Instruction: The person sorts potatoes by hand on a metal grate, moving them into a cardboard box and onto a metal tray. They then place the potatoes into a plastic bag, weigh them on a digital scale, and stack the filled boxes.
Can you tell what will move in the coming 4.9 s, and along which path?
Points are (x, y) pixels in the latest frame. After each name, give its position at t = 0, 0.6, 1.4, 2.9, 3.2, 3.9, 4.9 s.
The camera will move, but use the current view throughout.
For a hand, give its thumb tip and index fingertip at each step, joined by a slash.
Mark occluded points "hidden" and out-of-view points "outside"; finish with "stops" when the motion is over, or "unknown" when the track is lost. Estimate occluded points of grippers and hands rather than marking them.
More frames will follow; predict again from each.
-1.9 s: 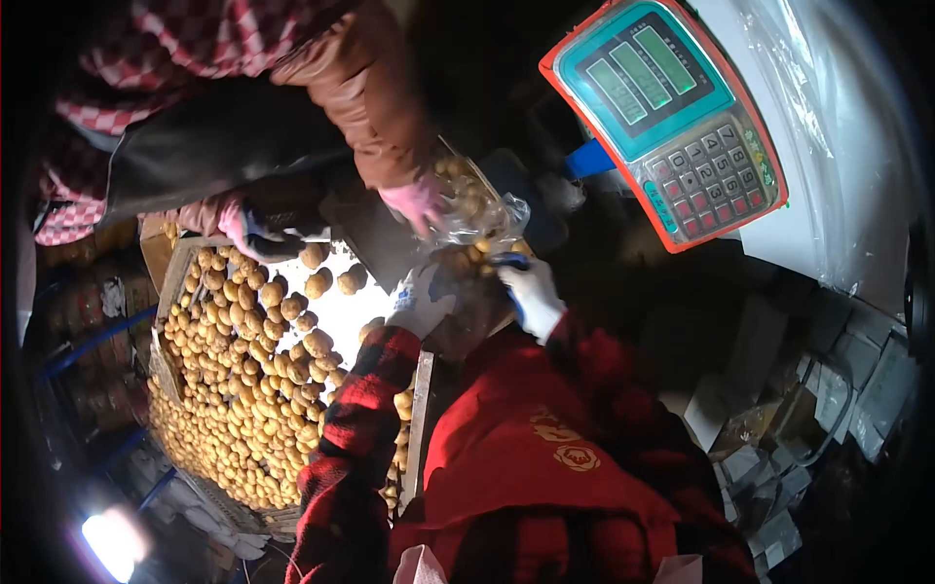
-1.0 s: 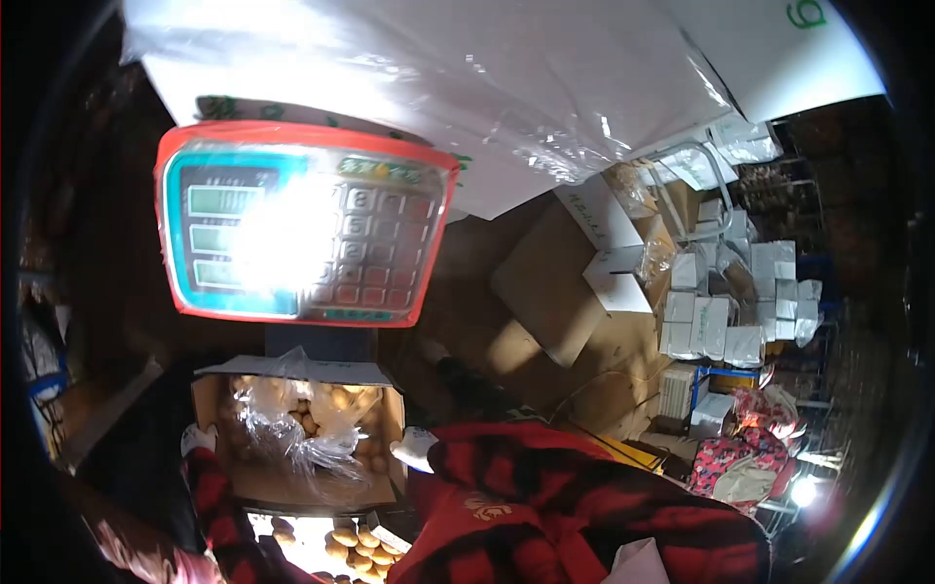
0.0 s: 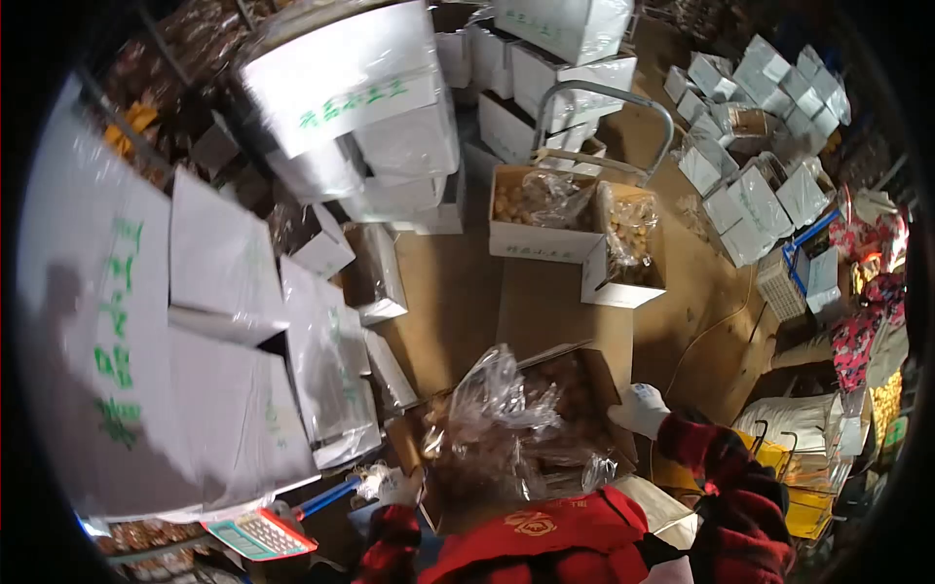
cardboard box of potatoes with plastic liner: (514, 435) (595, 316) (568, 204) (643, 230) hidden hidden hidden
left hand: (422, 470)/(405, 468) (526, 258)/(502, 260) (496, 181)/(488, 191) (606, 226)/(611, 219) (662, 414)/(667, 415) (478, 582)/outside unknown
right hand: (612, 410)/(623, 409) (682, 356)/(687, 367) (643, 154)/(652, 157) (542, 453)/(535, 455) (520, 515)/(513, 509) unknown

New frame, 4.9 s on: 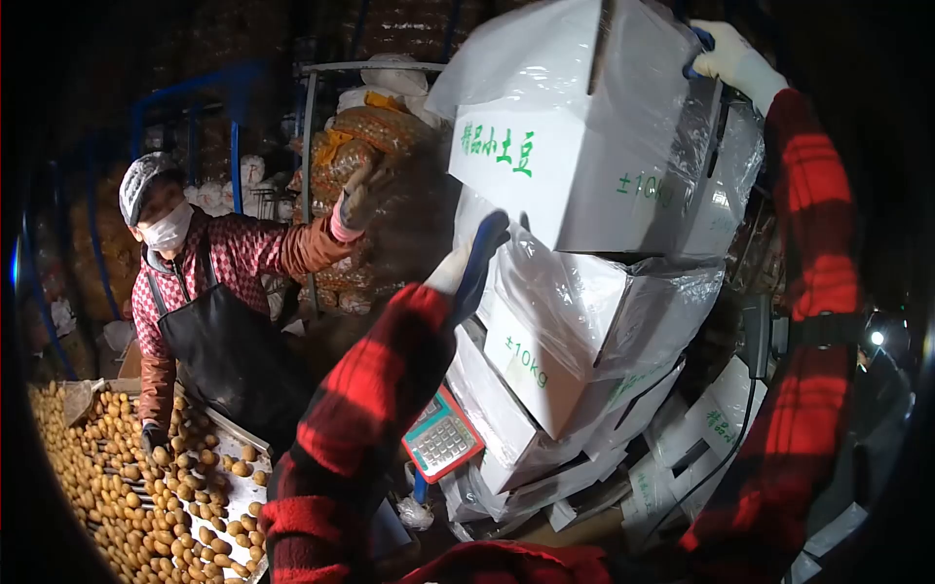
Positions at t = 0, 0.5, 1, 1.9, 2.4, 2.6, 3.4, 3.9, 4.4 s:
white carton with plastic liner: (577, 131) (498, 130) (382, 303) (367, 535) (336, 515) (336, 498) (314, 479) stops
left hand: (485, 225)/(499, 218) (377, 168)/(407, 155) (261, 441)/(268, 426) outside (303, 578)/(301, 578) outside (231, 576)/(212, 564) (163, 516)/(154, 503) (145, 494)/(136, 483)
right hand: (694, 64)/(681, 34) outside (477, 278)/(453, 223) (350, 582)/(351, 578) (348, 569)/(347, 568) (347, 566)/(342, 564) (236, 575)/(219, 558) (166, 514)/(158, 500) (175, 485)/(168, 467)

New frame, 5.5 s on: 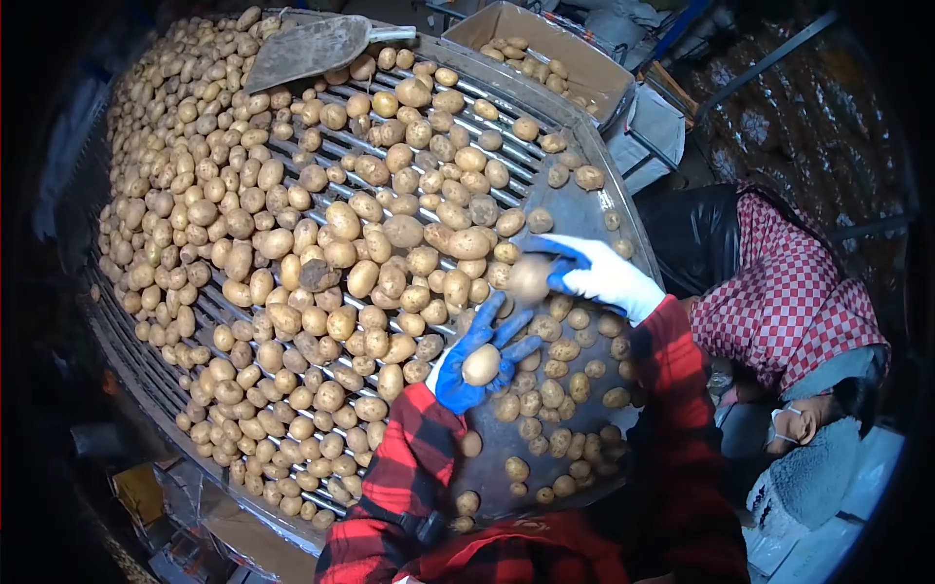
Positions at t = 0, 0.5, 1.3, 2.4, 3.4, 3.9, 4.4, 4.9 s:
pale round potato: (481, 365) (453, 415) (416, 490) (308, 570) hidden hidden hidden hidden
brown round potato: (529, 277) (471, 380) (424, 461) hidden hidden hidden hidden hidden
handful of potatoes: hidden hidden hidden hidden hidden (478, 511) (464, 544) (427, 512)
left hand: (485, 330)/(505, 303) (447, 365)/(495, 357) (392, 469)/(443, 430) (296, 572)/(289, 566) (469, 548)/(469, 534) (461, 496)/(478, 483) (462, 533)/(473, 518) (409, 501)/(433, 482)
right hand: (559, 259)/(543, 223) (561, 237)/(578, 203) (510, 397)/(503, 376) (497, 556)/(488, 537) (527, 391)/(515, 372) (472, 483)/(450, 462) (485, 461)/(477, 436) (398, 429)/(371, 412)

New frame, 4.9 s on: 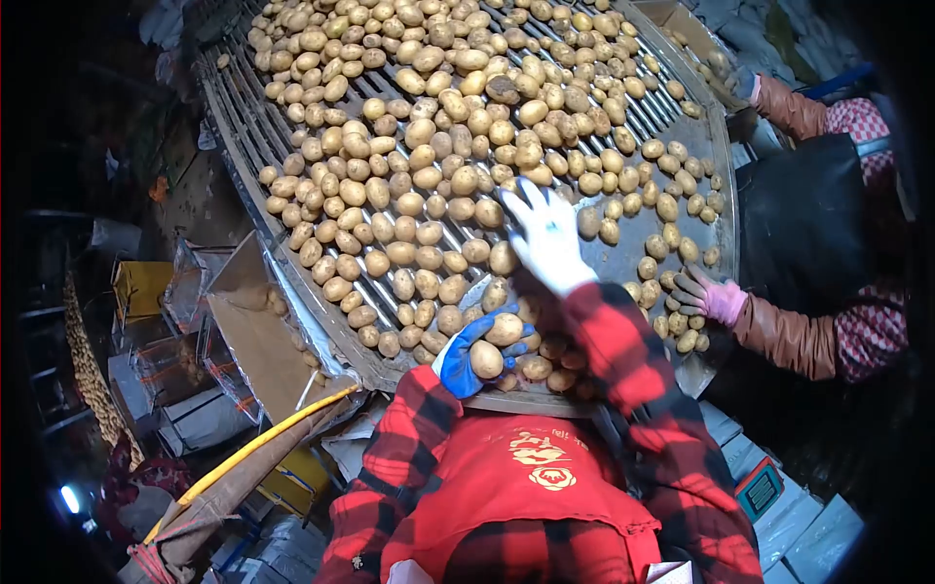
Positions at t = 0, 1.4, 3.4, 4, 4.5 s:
handful of potatoes: (494, 346) (435, 363) hidden hidden hidden
left hand: (486, 319)/(516, 315) (397, 329)/(447, 323) (336, 419)/(326, 404) (490, 416)/(503, 409) (515, 411)/(534, 416)
right hand: (519, 230)/(508, 197) (569, 274)/(571, 239) (584, 296)/(590, 261) (548, 347)/(557, 319) (637, 364)/(650, 342)

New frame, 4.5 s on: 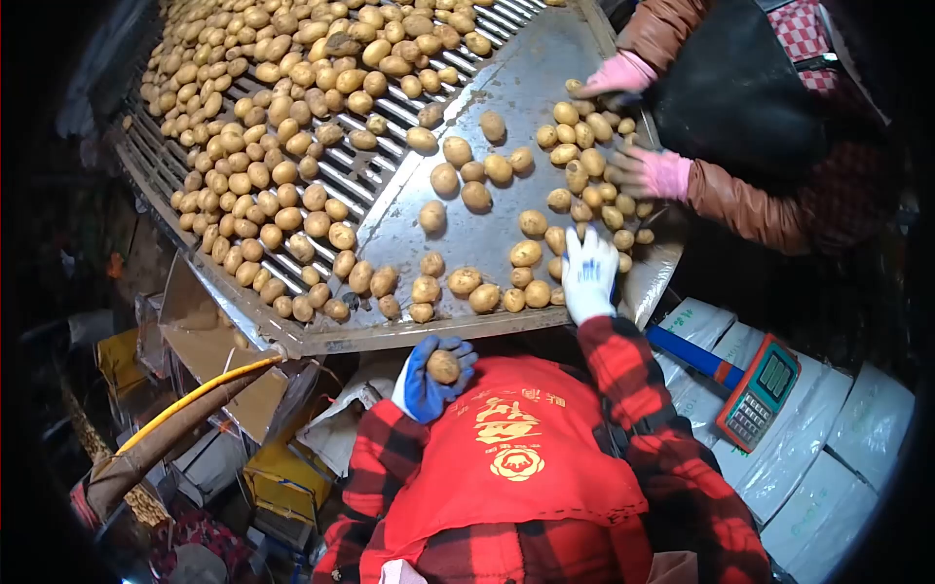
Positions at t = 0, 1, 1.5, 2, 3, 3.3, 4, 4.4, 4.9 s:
brown round potato: (443, 366) (415, 385) (243, 432) hidden hidden hidden hidden hidden hidden
oblong potato: hidden (423, 358) (252, 413) hidden hidden hidden hidden hidden hidden
left hand: (428, 338)/(453, 339) (402, 358)/(431, 336) (233, 436)/(238, 424) (269, 416)/(277, 405) (240, 114)/(218, 118) (341, 84)/(314, 70) (342, 207)/(317, 179) (399, 231)/(393, 202) (384, 193)/(407, 186)
right hand: (566, 258)/(572, 230) (450, 304)/(438, 276) (394, 355)/(375, 329) (479, 317)/(457, 293) (268, 88)/(267, 64) (345, 82)/(338, 52) (434, 246)/(423, 203) (461, 90)/(472, 65) (430, 136)/(422, 100)

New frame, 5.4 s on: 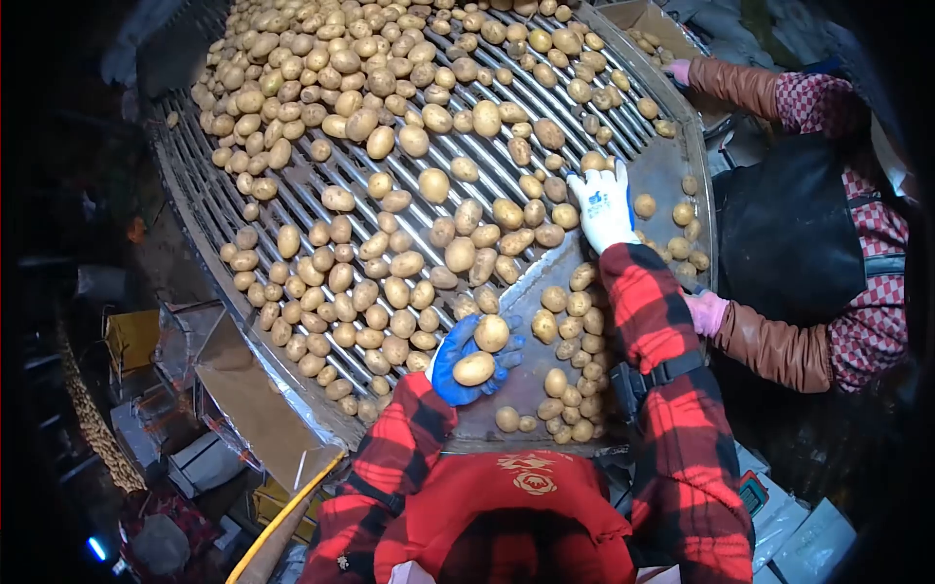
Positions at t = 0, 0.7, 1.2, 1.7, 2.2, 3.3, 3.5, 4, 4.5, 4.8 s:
handful of potatoes: (481, 353) (435, 342) (439, 370) (336, 514) hidden hidden hidden hidden hidden hidden
tan potato: hidden hidden (425, 207) (285, 422) hidden hidden hidden hidden hidden hidden
oblong yellow potato: hidden hidden hidden hidden (503, 431) (432, 462) (383, 499) (427, 448) (364, 502) (264, 442)
left hand: (467, 319)/(510, 321) (410, 308)/(452, 293) (406, 347)/(455, 344) (318, 500)/(341, 480) (316, 440)/(313, 426) (416, 456)/(433, 440) (362, 480)/(386, 481) (414, 423)/(437, 422) (362, 482)/(395, 482) (258, 448)/(275, 436)
right hand: (586, 196)/(576, 181) (494, 252)/(488, 222) (425, 225)/(425, 194) (293, 448)/(282, 425) (479, 490)/(463, 474) (472, 488)/(458, 468) (528, 452)/(522, 434) (457, 286)/(453, 266) (491, 481)/(481, 462) (561, 400)/(573, 369)

